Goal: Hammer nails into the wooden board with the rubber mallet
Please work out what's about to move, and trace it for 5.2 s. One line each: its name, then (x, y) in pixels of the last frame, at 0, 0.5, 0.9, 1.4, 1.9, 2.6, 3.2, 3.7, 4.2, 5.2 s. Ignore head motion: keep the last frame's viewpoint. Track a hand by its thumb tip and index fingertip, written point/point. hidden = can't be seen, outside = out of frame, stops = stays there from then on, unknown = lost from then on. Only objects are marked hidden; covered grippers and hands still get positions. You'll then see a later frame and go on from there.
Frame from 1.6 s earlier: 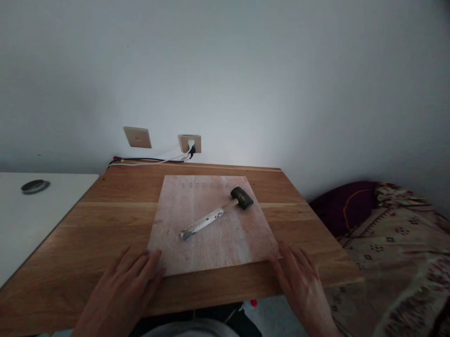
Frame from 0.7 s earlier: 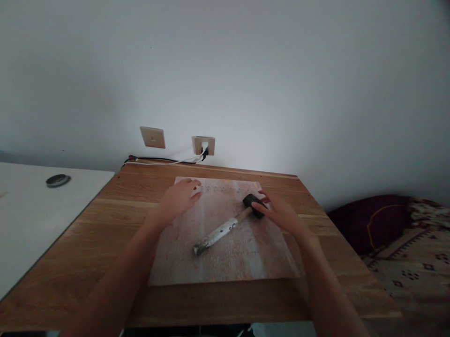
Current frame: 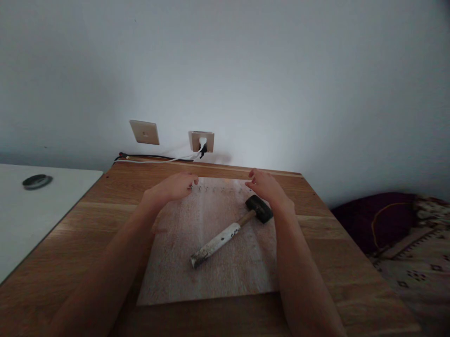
left hand: (187, 188)/(194, 189) (193, 183)/(198, 185) (193, 185)/(199, 187) (197, 188)/(201, 191) (197, 188)/(201, 191) (203, 176)/(201, 178) (206, 187)/(205, 190) (207, 189)/(207, 190) (208, 184)/(205, 191) (209, 169)/(216, 169)
right hand: (247, 183)/(247, 178) (253, 186)/(245, 179) (249, 187)/(238, 179) (243, 189)/(234, 181) (237, 188)/(229, 179) (228, 187)/(221, 188) (219, 186)/(213, 187) (217, 186)/(209, 187) (223, 178)/(217, 177) (216, 180)/(206, 180)

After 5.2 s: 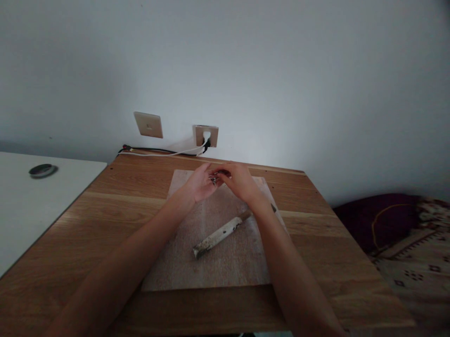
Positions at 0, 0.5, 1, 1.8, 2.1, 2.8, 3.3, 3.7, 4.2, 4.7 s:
bunch of small metal nails: (214, 180) (213, 180) (211, 179) (217, 181) hidden hidden hidden hidden (223, 207) (224, 207)
right hand: (219, 174)/(209, 174) (216, 179)/(204, 175) (216, 181)/(201, 176) (216, 185)/(208, 186) (217, 182)/(204, 183) (224, 171)/(216, 168) stops

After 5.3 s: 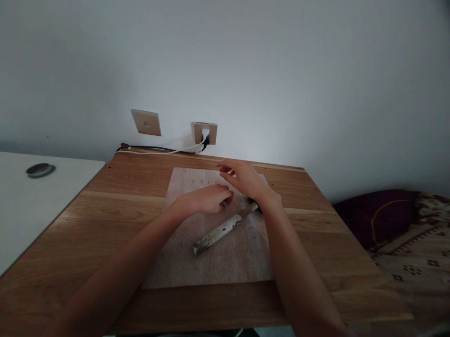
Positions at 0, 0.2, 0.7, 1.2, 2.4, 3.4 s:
left hand: (220, 206)/(224, 210) (220, 206)/(224, 209) (219, 206)/(225, 207) (219, 205)/(226, 207) (217, 198)/(217, 203) (216, 198)/(218, 204)

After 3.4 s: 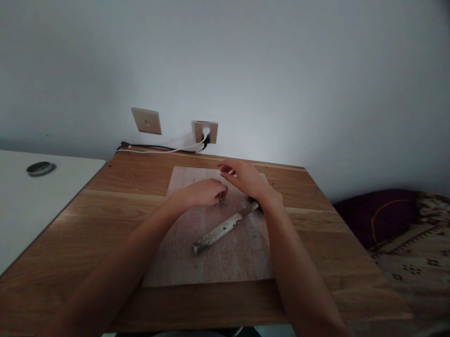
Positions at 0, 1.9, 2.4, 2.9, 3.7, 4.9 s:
rubber mallet with black head and white handle: (236, 218) (236, 218) (236, 218) (236, 218) (236, 218) (284, 232)
pale square wooden board: (219, 217) (174, 209) (140, 206) (159, 209) (225, 226) (225, 226)
bunch of small metal nails: (219, 203) (226, 209) stops
left hand: (217, 197)/(219, 203) (113, 272)/(133, 248) (45, 290)/(81, 269) (74, 284)/(101, 263) (181, 244)/(190, 240) (236, 187)/(239, 189)
right hand: (222, 173)/(214, 168) (229, 258)/(229, 237) (196, 263)/(195, 237) (222, 249)/(221, 236) (250, 249)/(248, 229) (281, 240)/(284, 220)

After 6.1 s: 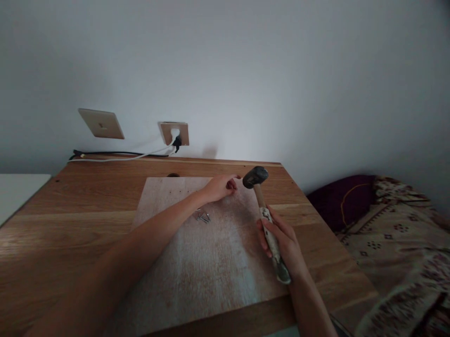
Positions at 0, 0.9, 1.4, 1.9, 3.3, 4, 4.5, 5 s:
rubber mallet with black head and white handle: (265, 217) (260, 223) (261, 223) (261, 223) (251, 223) stops
left hand: (234, 191)/(240, 180) (235, 192)/(241, 181) (199, 210)/(195, 206) (209, 200)/(213, 198) (223, 191)/(230, 180) (205, 216)/(210, 216) (213, 190)/(216, 192) (211, 189)/(213, 193)
right hand: (261, 217)/(256, 212) (257, 226)/(252, 209) (257, 225)/(255, 209) (257, 226)/(253, 209) (246, 226)/(245, 209) stops

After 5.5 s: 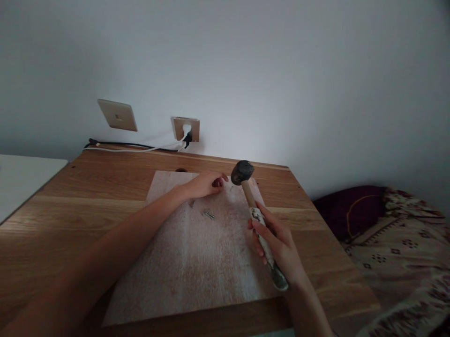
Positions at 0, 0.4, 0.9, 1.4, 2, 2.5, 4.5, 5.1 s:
rubber mallet with black head and white handle: (256, 216) (245, 220) (253, 219) (260, 206) (245, 212) (243, 214) (237, 218) (243, 213)
left hand: (221, 190)/(227, 184) (220, 190)/(227, 180) (212, 204)/(208, 199) (206, 218)/(207, 215) (207, 186)/(211, 189) (210, 187)/(216, 186) unknown
right hand: (252, 221)/(249, 203) (240, 224)/(240, 206) (248, 219)/(243, 213) (250, 185)/(245, 184) (234, 198)/(235, 197) (232, 198)/(233, 198) (226, 204)/(226, 201) (233, 198)/(234, 196)

